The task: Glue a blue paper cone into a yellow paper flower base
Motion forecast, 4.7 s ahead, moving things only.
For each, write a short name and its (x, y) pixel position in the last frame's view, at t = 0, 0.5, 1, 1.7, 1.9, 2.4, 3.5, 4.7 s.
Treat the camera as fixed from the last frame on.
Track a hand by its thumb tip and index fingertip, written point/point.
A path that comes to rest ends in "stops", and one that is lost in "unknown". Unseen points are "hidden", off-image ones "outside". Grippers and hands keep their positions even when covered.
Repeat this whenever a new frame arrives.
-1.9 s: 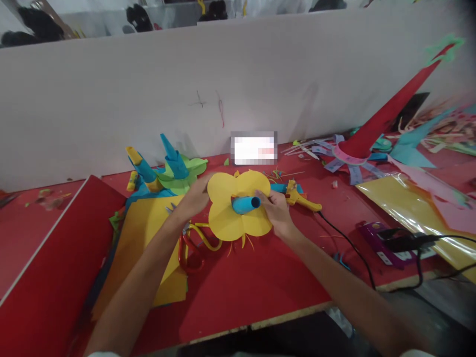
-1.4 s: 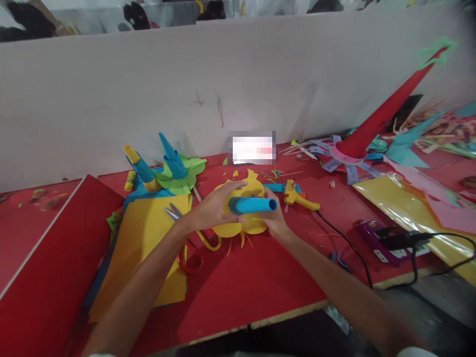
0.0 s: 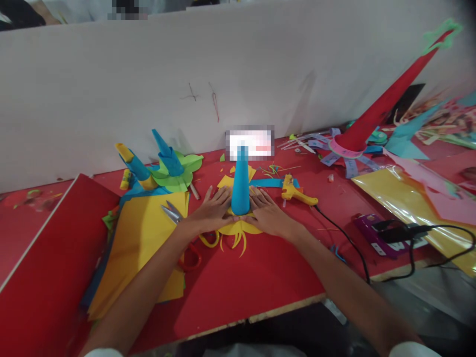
left hand: (240, 218)/(241, 193) (233, 213)/(236, 197) (227, 209)/(232, 201) (230, 226)/(235, 216) (231, 231)/(239, 222) (233, 232)/(238, 223) (233, 229)/(237, 219) (230, 227)/(234, 221)
right hand: (240, 217)/(240, 194) (240, 217)/(240, 196) (245, 212)/(246, 189) (252, 227)/(248, 212) (254, 228)/(251, 222) (252, 229)/(249, 225) (255, 223)/(250, 220) (240, 207)/(249, 176)

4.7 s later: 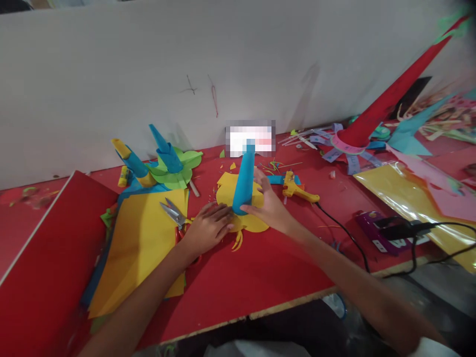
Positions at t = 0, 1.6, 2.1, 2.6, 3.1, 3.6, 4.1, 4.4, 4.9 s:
blue paper cone: (245, 181) (226, 220) (168, 114) (158, 107) (184, 165) (214, 183) (201, 163) (190, 145) (107, 111)
yellow paper flower: (242, 208) (181, 199) stops
red and yellow scissors: (181, 221) (181, 221) (182, 234) (203, 215) (240, 199) (257, 193) (270, 183) (255, 192) (212, 223)
left hand: (230, 225)/(234, 218) (220, 207)/(234, 197) (195, 151)/(158, 119) (182, 150)/(157, 124) (192, 154)/(187, 148) (216, 173)/(223, 167) unknown
right hand: (241, 204)/(250, 172) (241, 204)/(230, 204) (186, 247)/(180, 223) (207, 230)/(210, 210) (226, 211)/(238, 216) (237, 203)/(247, 206) (246, 198)/(255, 201) (245, 196)/(250, 209) (224, 240)/(229, 239)

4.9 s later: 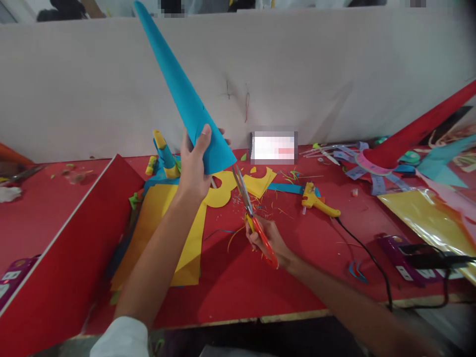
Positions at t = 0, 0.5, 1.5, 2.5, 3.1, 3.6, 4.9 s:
blue paper cone: (189, 102) (204, 107) (198, 104) (199, 104) (188, 105) (193, 105) (188, 106)
left hand: (210, 124)/(208, 126) (223, 131)/(220, 130) (222, 127)/(213, 125) (224, 130)/(213, 122) (210, 123)/(199, 114) (219, 130)/(210, 125) (216, 126)/(205, 118)
right hand: (252, 234)/(250, 236) (244, 239)/(255, 239) (250, 240)/(254, 239) (247, 240)/(255, 239) (251, 243)/(251, 240) (248, 241)/(253, 239) (246, 242)/(250, 240)

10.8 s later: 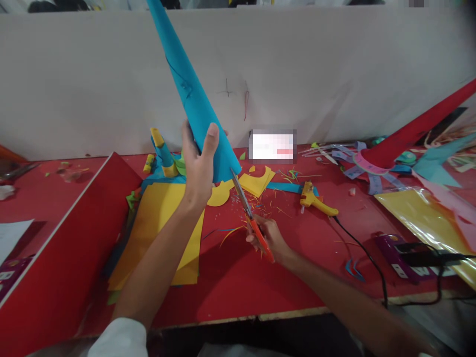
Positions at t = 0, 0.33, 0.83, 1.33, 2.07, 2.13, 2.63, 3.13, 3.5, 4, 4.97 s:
blue paper cone: (194, 102) (185, 102) (181, 102) (187, 102) (192, 102) (194, 101) (184, 100) (189, 101) (189, 100) (191, 103) (185, 101)
left hand: (216, 127)/(210, 116) (215, 125)/(199, 114) (211, 120)/(197, 118) (217, 126)/(203, 121) (215, 124)/(210, 120) (216, 124)/(211, 119) (214, 123)/(196, 114) (220, 128)/(204, 118) (220, 128)/(204, 122) (212, 123)/(204, 115) (218, 127)/(197, 111)
right hand: (239, 236)/(254, 234) (251, 240)/(246, 237) (247, 238)/(248, 235) (249, 239)/(252, 235) (239, 236)/(254, 233) (240, 235)/(253, 233) (251, 240)/(248, 237) (243, 239)/(250, 236) (241, 240)/(254, 235) (239, 235)/(253, 232) (241, 240)/(251, 237)

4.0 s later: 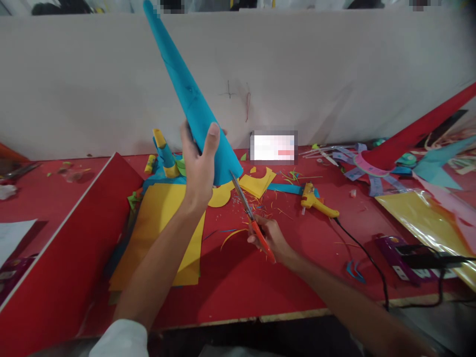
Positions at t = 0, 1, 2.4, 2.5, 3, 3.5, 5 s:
left hand: (216, 125)/(208, 117) (222, 129)/(201, 113) (216, 124)/(199, 111) (220, 127)/(200, 114) (221, 129)/(201, 114) (220, 129)/(202, 111) (218, 127)/(202, 109)
right hand: (241, 236)/(254, 233) (243, 241)/(252, 238) (253, 242)/(251, 238) (250, 241)/(252, 239) (244, 243)/(254, 238) (251, 240)/(251, 237) (253, 241)/(251, 238)

